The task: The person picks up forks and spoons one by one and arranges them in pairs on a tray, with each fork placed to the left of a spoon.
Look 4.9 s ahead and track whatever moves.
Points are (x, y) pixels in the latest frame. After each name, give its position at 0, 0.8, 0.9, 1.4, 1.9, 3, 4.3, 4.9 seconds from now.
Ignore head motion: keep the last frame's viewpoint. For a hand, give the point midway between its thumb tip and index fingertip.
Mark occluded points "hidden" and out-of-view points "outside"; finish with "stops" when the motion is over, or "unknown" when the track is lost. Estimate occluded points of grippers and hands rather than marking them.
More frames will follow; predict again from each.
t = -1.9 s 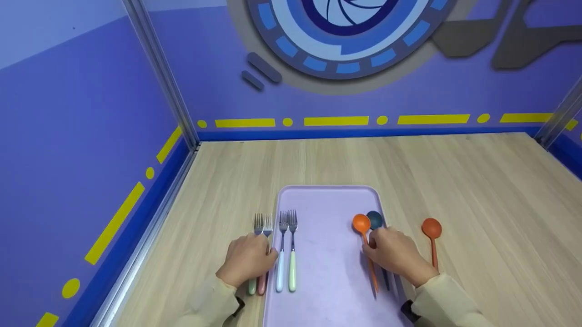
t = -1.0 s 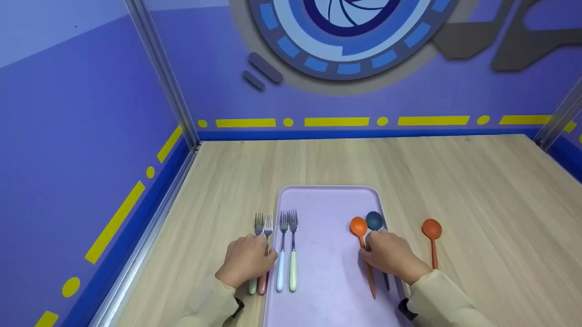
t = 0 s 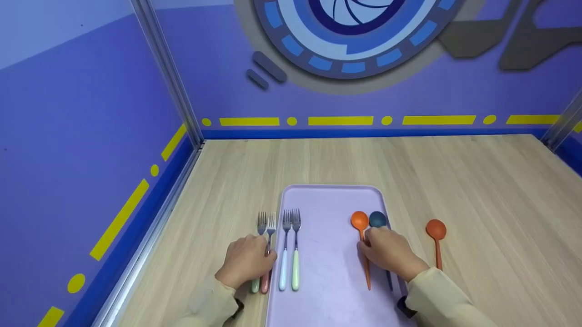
right hand: (367, 249) (366, 247) (366, 247) (370, 247) (379, 247) (393, 252) (397, 254) (399, 255)

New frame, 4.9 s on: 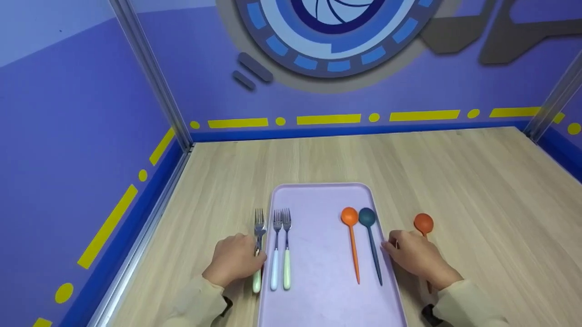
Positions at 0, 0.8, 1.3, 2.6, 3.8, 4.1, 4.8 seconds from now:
fork with green handle: (258, 251) (275, 249) (288, 248) (296, 245) stops
left hand: (259, 256) (276, 255) (288, 256) (295, 251) (299, 253) (300, 251) (289, 253)

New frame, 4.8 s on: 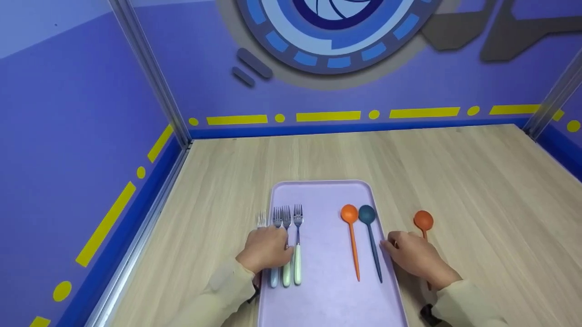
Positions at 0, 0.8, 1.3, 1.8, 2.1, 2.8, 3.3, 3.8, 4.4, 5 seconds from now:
dark orange spoon: (427, 248) (427, 248) (427, 248) (427, 248) (427, 248) (426, 248) (425, 248) (424, 249) (413, 246) (403, 243)
right hand: (388, 249) (388, 250) (389, 250) (390, 247) (416, 243) (429, 249) (429, 249) (428, 250) (418, 243) (406, 242)

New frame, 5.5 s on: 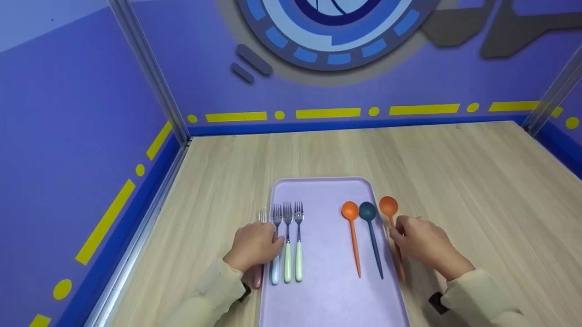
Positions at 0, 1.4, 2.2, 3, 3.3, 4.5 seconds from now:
dark orange spoon: (396, 237) (346, 236) (338, 239) stops
left hand: (280, 244) (270, 249) (269, 249) (266, 250) (266, 250) (260, 250)
right hand: (399, 236) (350, 237) (342, 238) (341, 240) (340, 240) (349, 237)

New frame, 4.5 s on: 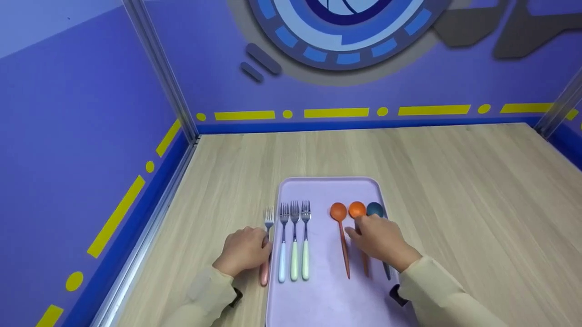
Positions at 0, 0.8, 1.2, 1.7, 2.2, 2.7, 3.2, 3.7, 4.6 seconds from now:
fork with pink handle: (266, 247) (267, 246) (266, 244) (266, 239) (281, 235) (296, 234) (309, 236) (316, 240) (318, 240)
left hand: (268, 248) (267, 250) (267, 250) (268, 246) (280, 242) (296, 242) (309, 244) (316, 248) (320, 247)
right hand: (356, 237) (378, 240) (380, 242) (384, 243) stops

